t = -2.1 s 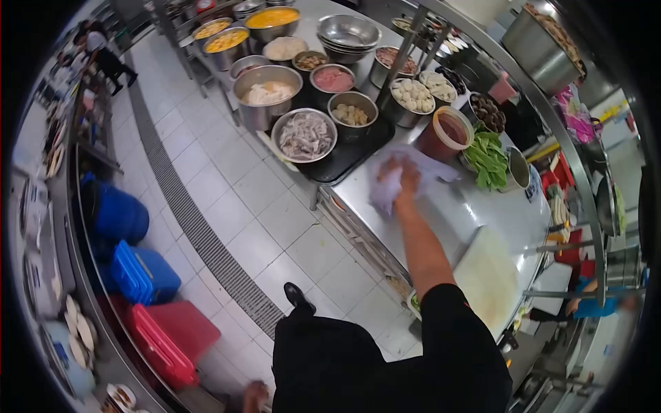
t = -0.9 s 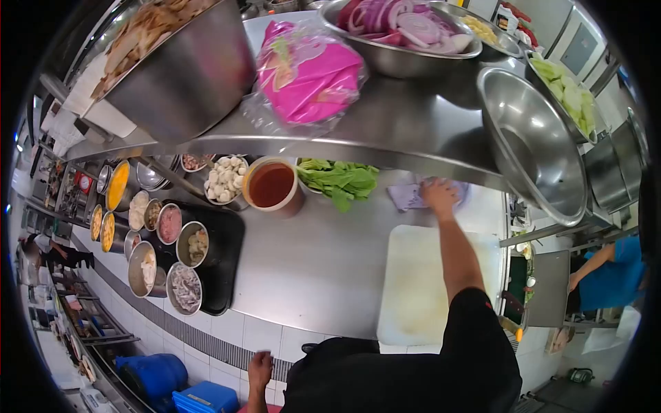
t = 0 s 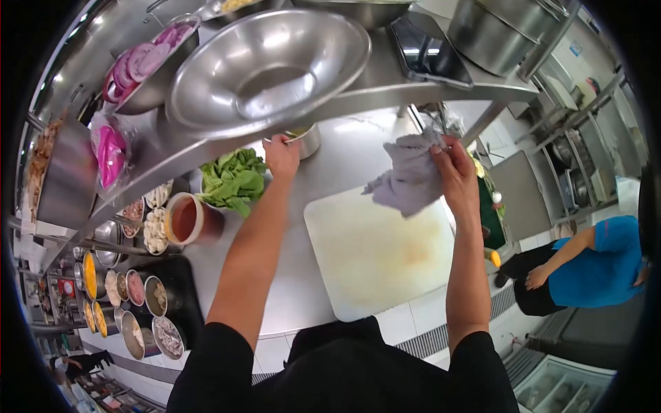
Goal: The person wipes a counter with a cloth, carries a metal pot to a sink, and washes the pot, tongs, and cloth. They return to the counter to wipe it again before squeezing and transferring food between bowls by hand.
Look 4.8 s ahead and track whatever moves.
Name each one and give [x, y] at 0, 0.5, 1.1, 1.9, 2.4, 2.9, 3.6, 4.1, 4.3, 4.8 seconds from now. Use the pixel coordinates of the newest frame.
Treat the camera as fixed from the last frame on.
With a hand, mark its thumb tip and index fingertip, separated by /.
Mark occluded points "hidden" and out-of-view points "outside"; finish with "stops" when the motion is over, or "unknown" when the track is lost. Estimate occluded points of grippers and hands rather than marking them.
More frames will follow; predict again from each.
light purple cloth: [411, 173] [319, 279] [239, 323] [480, 346] [510, 336] [539, 298] [560, 262] [556, 149] [553, 132] [545, 75]
metal pot with yellow residue: [301, 140] [173, 286] [136, 339] [533, 372] [610, 284] [608, 168] [603, 136] [572, 85] [564, 63] [541, 36]
metal tongs: hidden [213, 232] [157, 329] [457, 311] [577, 257] [581, 156] [579, 136] [551, 93] [545, 69] [524, 41]
left hand: [297, 140]/[286, 141] [220, 286]/[204, 279] [178, 357]/[163, 357] [425, 349]/[425, 341] [552, 280]/[559, 272] [572, 175]/[573, 169] [579, 152]/[577, 147] [555, 108]/[553, 104] [549, 82]/[546, 78] [530, 48]/[528, 45]
right hand: [437, 147]/[433, 144] [298, 268]/[305, 253] [246, 332]/[243, 322] [510, 359]/[506, 347] [543, 333]/[537, 329] [540, 339]/[534, 344] [576, 238]/[573, 247] [564, 130]/[562, 134] [562, 111]/[559, 115] [553, 62]/[553, 63]

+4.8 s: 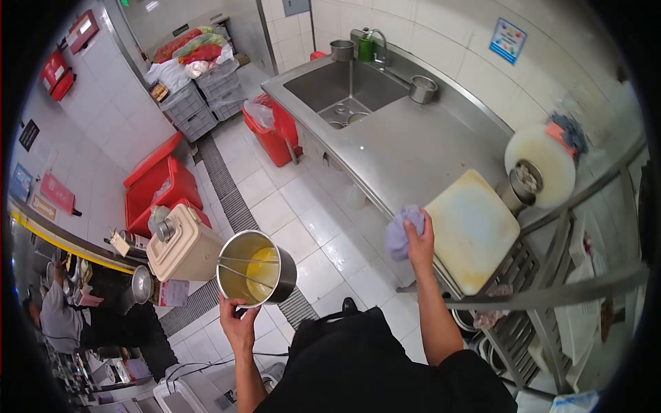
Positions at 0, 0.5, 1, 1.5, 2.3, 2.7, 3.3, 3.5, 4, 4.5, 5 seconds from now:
light purple cloth: [403, 232] [391, 175] stops
metal pot with yellow residue: [255, 268] [227, 168] [273, 89] [305, 80] [354, 109] stops
metal tongs: [245, 268] [219, 163] [270, 82] [304, 70] [354, 99] [364, 101] [357, 72] [352, 70] [349, 84] [338, 81] [356, 73]
teal scouring sponge: hidden hidden [341, 47] [341, 47] [341, 47] [341, 47] [341, 47] [341, 47] [341, 47] [336, 39] [354, 75]
left hand: [256, 307]/[244, 305] [224, 185]/[214, 183] [263, 97]/[257, 93] [295, 78]/[291, 74] [342, 103]/[345, 100] [365, 101]/[370, 95] [364, 65]/[364, 66] [348, 62]/[348, 63] [337, 85]/[343, 84] [328, 85]/[326, 88] [347, 75]/[346, 82]
right hand: [409, 221]/[416, 210] [335, 128]/[345, 121] [351, 68]/[362, 58] [367, 65]/[372, 60] [359, 70]/[359, 75] [361, 63]/[360, 68] [363, 65]/[365, 68] [359, 70]/[364, 75] [353, 58]/[356, 59] [338, 41]/[340, 38] [354, 68]/[358, 74]

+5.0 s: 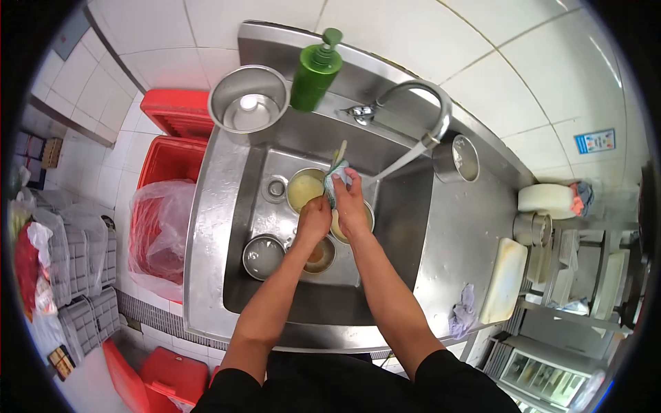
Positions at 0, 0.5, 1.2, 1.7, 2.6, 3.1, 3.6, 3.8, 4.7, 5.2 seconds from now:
metal tongs: [336, 170] [358, 174] [352, 199] [347, 184] [353, 195] [350, 199] [348, 198] [319, 219] [331, 186] [340, 170]
teal scouring sponge: [337, 181] [354, 179] [367, 159] [360, 168] [362, 180] [364, 168] [343, 194] [361, 171] [252, 110] [252, 110]
left hand: [326, 195]/[328, 207] [352, 203]/[353, 220] [339, 226]/[339, 252] [335, 206]/[335, 228] [345, 222]/[341, 244] [345, 219]/[341, 236] [337, 225]/[334, 247] [314, 244]/[314, 264] [326, 205]/[328, 211] [344, 186]/[344, 185]
right hand: [338, 175]/[340, 171] [359, 170]/[369, 168] [368, 150]/[369, 161] [356, 160]/[359, 168] [356, 170]/[355, 179] [362, 163]/[368, 170] [346, 178]/[352, 186] [363, 160]/[368, 168] [351, 160]/[348, 170] [362, 151]/[360, 158]

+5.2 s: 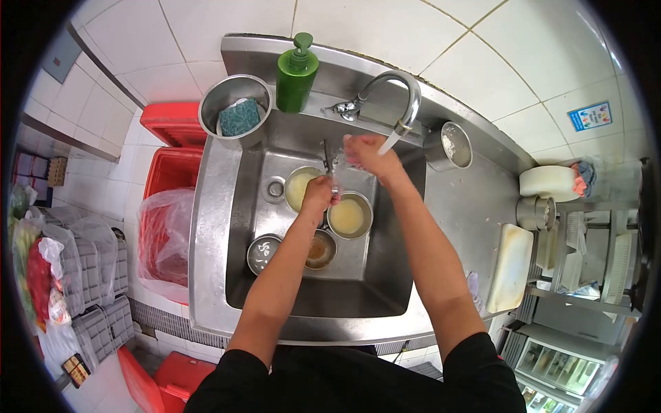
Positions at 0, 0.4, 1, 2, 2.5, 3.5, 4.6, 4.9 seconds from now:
light purple cloth: [473, 289] [473, 289] [473, 289] [529, 324] [545, 350] hidden [511, 401] [512, 407]
metal tongs: [330, 165] [335, 153] [468, 268] [426, 400] [440, 405] [499, 404] [512, 403] outside
left hand: [335, 181]/[336, 180] [309, 156]/[310, 164] [335, 113]/[329, 110] [536, 318]/[534, 315] [549, 344]/[546, 343] [526, 350]/[524, 352] [511, 399]/[509, 400] [510, 406]/[508, 408]
right hand: [345, 145]/[345, 152] [335, 163]/[336, 167] [460, 287]/[464, 279] [422, 400]/[417, 404] [439, 401]/[434, 401] [499, 401]/[496, 403] [510, 404]/[508, 404] outside

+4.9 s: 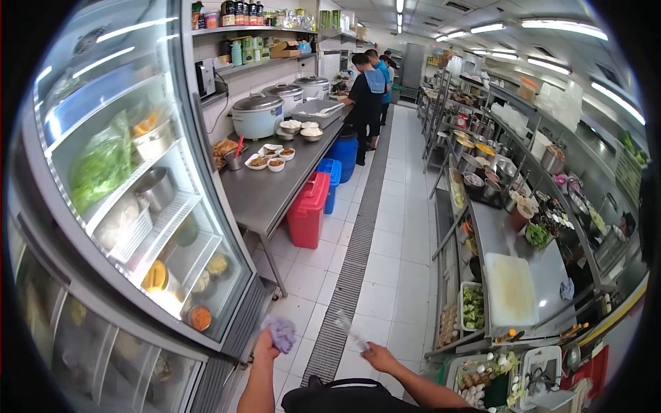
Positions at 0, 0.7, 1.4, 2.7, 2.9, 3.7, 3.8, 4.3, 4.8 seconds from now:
light purple cloth: [280, 332] [361, 194] [380, 162] [439, 148] [440, 143] [456, 146] [462, 155] [523, 243] [564, 338]
metal tongs: [351, 331] [401, 220] [429, 169] hidden hidden hidden hidden hidden hidden
left hand: [279, 322]/[287, 322] [360, 196]/[363, 198] [378, 161]/[380, 163] [430, 147]/[430, 151] [434, 143]/[437, 142] [451, 150]/[459, 155] [455, 157]/[464, 159] [526, 241]/[529, 242] [557, 334]/[565, 340]
right hand: [362, 354]/[366, 350] [399, 235]/[403, 234] [431, 177]/[433, 179] [441, 154]/[447, 152] [441, 149]/[444, 148] [453, 147]/[459, 147] [464, 155]/[469, 162] [516, 240]/[518, 248] [558, 345]/[559, 351]

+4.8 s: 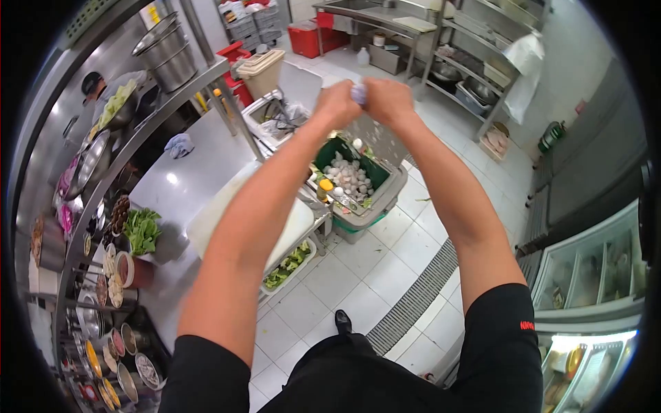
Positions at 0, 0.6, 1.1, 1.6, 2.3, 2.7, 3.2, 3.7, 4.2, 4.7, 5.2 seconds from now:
light purple cloth: [358, 94] [291, 286] [207, 352] [176, 383] [197, 316] [191, 310] [179, 315] stops
left hand: [355, 109]/[353, 92] [277, 293]/[280, 288] [183, 381]/[184, 370] [166, 397]/[172, 392] outside outside outside outside outside [149, 409]/[152, 407] [115, 390]/[117, 389]
right hand: [370, 100]/[373, 95] [289, 283]/[290, 283] [206, 335]/[213, 337] [163, 398]/[171, 396] [165, 318]/[170, 311] [158, 310]/[161, 303] [212, 401]/[217, 397] [203, 408]/[208, 407] [206, 390]/[211, 389] [214, 382]/[219, 382] [221, 410]/[224, 410]

